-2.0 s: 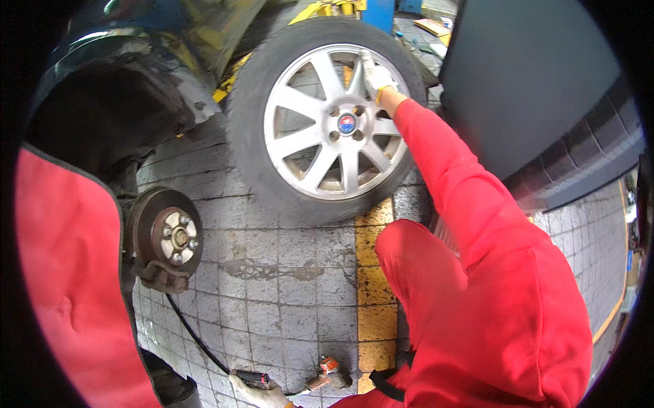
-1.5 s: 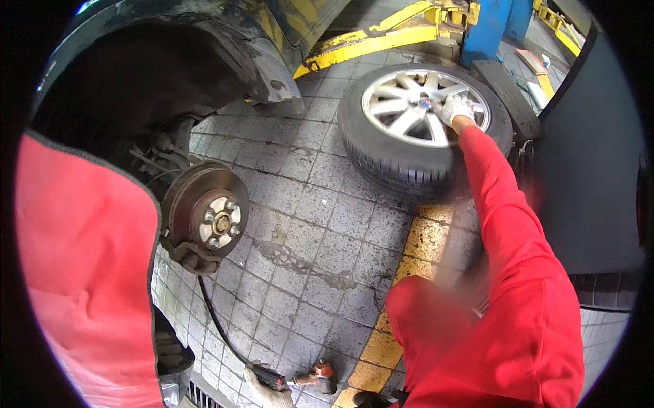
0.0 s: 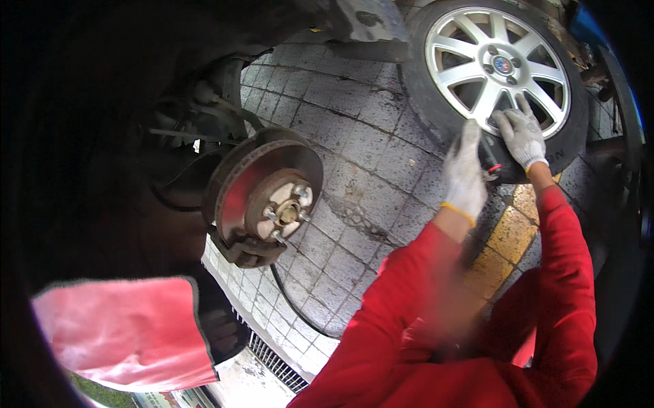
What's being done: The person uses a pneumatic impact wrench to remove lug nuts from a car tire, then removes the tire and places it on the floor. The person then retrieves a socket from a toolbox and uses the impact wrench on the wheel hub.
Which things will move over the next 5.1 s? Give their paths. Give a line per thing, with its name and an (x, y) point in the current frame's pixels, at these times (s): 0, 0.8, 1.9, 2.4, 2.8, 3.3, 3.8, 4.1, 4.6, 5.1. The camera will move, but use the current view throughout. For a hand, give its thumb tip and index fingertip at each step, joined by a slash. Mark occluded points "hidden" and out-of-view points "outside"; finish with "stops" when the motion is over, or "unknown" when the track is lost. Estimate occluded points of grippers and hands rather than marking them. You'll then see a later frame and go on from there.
car wheel with silver alloy rim: (497, 84) (498, 80) (501, 82) (501, 84) (499, 85) (508, 98) (497, 108) (496, 114) (498, 116) (512, 105)
small black and red hand tool: (488, 156) (493, 130) (555, 132) (547, 130) (547, 130) (554, 128) (532, 103) (530, 97) hidden hidden
left hand: (469, 120)/(479, 125) (479, 102)/(484, 109) (512, 119)/(510, 109) (510, 110)/(488, 87) (500, 123)/(480, 104) (504, 153)/(490, 139) (508, 152)/(484, 129) (510, 150)/(486, 124) (513, 150)/(489, 128) (516, 290)/(504, 261)
right hand: (500, 117)/(500, 116) (514, 120)/(514, 109) (543, 131)/(546, 121) (548, 132)/(552, 123) (551, 130)/(554, 124) (550, 128)/(556, 126) (523, 104)/(530, 91) (523, 104)/(529, 85) (553, 112)/(557, 100) (581, 288)/(583, 272)

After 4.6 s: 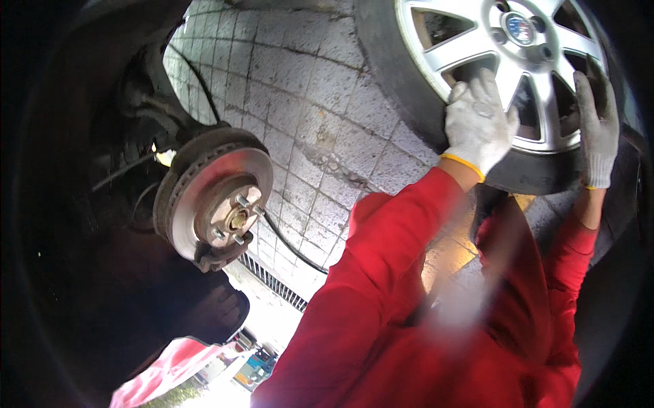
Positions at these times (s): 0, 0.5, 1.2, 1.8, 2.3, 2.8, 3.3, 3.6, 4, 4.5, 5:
car wheel with silver alloy rim: (496, 63) (518, 57) stops
left hand: (513, 108)/(482, 74) (484, 299)/(478, 264) outside (299, 399)/(297, 381) (282, 363)/(280, 354) (292, 370)/(291, 364) (309, 368)/(310, 359) (321, 376)/(323, 366) outside unknown
right hand: (575, 79)/(581, 62) (549, 326)/(562, 300) outside/(427, 407) outside outside outside outside outside/(411, 403) outside outside outside

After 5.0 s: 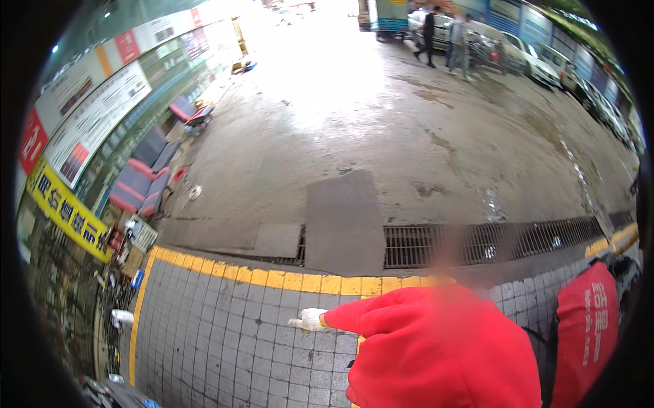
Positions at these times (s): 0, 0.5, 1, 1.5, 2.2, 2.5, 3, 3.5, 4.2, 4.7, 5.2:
right hand: (288, 324)/(304, 329) (260, 407)/(273, 404) outside outside outside outside outside outside outside outside outside

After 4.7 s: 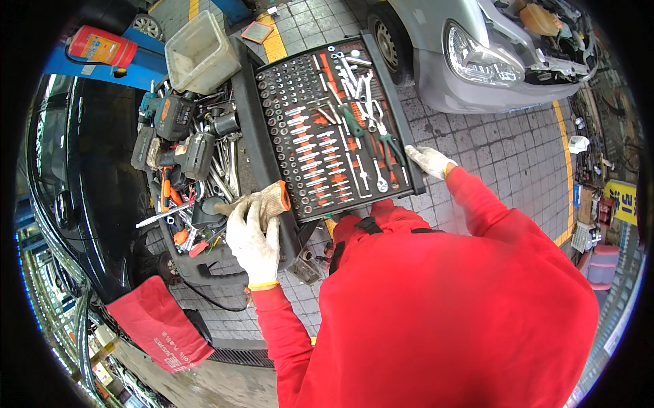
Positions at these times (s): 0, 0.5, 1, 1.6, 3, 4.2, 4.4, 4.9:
dirty beige work glove with orange cuff: (262, 204) (256, 211) (262, 213) (256, 217) stops
tool drawer with small sockets and pliers: (334, 129) (303, 136) (286, 140) (325, 118) (285, 138) hidden hidden hidden
left hand: (273, 220)/(256, 202) (258, 224)/(249, 210) (270, 231)/(254, 214) (334, 125)/(324, 117) (307, 248)/(306, 236) (317, 171)/(314, 161) (314, 160)/(314, 148) (333, 165)/(317, 151)
right hand: (406, 147)/(409, 157) (333, 168)/(353, 172) (291, 164)/(288, 179) (367, 154)/(369, 162) (282, 164)/(264, 182) (417, 138)/(414, 143) stops

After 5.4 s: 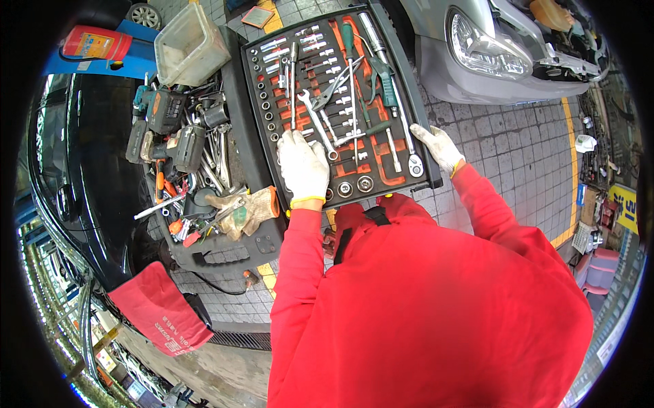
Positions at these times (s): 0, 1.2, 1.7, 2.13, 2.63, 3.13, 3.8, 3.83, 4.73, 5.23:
tool drawer with small sockets and pliers: hidden hidden hidden (272, 122) (270, 128) (319, 114) (338, 112) (338, 112) (338, 108) (341, 105)
tool drawer with large sockets and ratchet: (337, 107) (340, 105) (303, 120) (286, 122) stops
long steel socket wrench bar: (293, 84) (324, 86) (367, 172) (304, 227) (296, 213) (304, 175) (340, 180) (341, 179) (304, 88) (311, 65)
left hand: (315, 144)/(295, 130) (339, 134)/(335, 126) (376, 230)/(375, 217) (316, 247)/(312, 221) (269, 208)/(290, 190) (296, 157)/(307, 158) (337, 150)/(347, 157) (334, 147)/(344, 153) (271, 90)/(276, 91) (314, 69)/(308, 81)
right hand: (414, 127)/(412, 132) (416, 123)/(429, 127) (348, 151)/(345, 142) (279, 146)/(293, 160) (285, 148)/(289, 160) (377, 118)/(374, 140) (404, 111)/(398, 128) (404, 111)/(398, 128) (406, 114)/(401, 128) (411, 118)/(404, 132)

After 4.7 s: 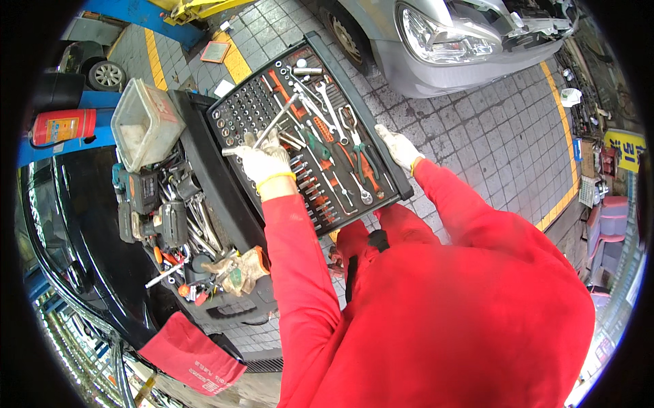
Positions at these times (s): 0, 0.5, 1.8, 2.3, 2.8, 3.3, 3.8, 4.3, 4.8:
tool drawer with small sockets and pliers: (309, 138) (310, 134) (309, 134) (310, 135) (303, 140) (280, 160) (244, 173) hidden hidden
tool drawer with large sockets and ratchet: (263, 161) (263, 161) (263, 161) (263, 161) (263, 161) (263, 161) (263, 161) (267, 162) (299, 143)
long steel socket wrench bar: (269, 129) (271, 99) (279, 102) (280, 92) (274, 88) (234, 133) hidden hidden hidden
left hand: (235, 142)/(242, 138) (275, 103)/(273, 116) (305, 122)/(283, 121) (308, 123)/(293, 106) (295, 105)/(282, 97) (327, 231)/(314, 218) (294, 289)/(277, 282) (294, 272)/(282, 263) (303, 250)/(299, 243)
right hand: (378, 128)/(377, 141) (383, 132)/(381, 145) (379, 130)/(375, 142) (379, 130)/(375, 144) (380, 129)/(379, 143) (319, 159)/(323, 168) (252, 203)/(258, 211) (288, 189)/(302, 191) (372, 142)/(373, 149)

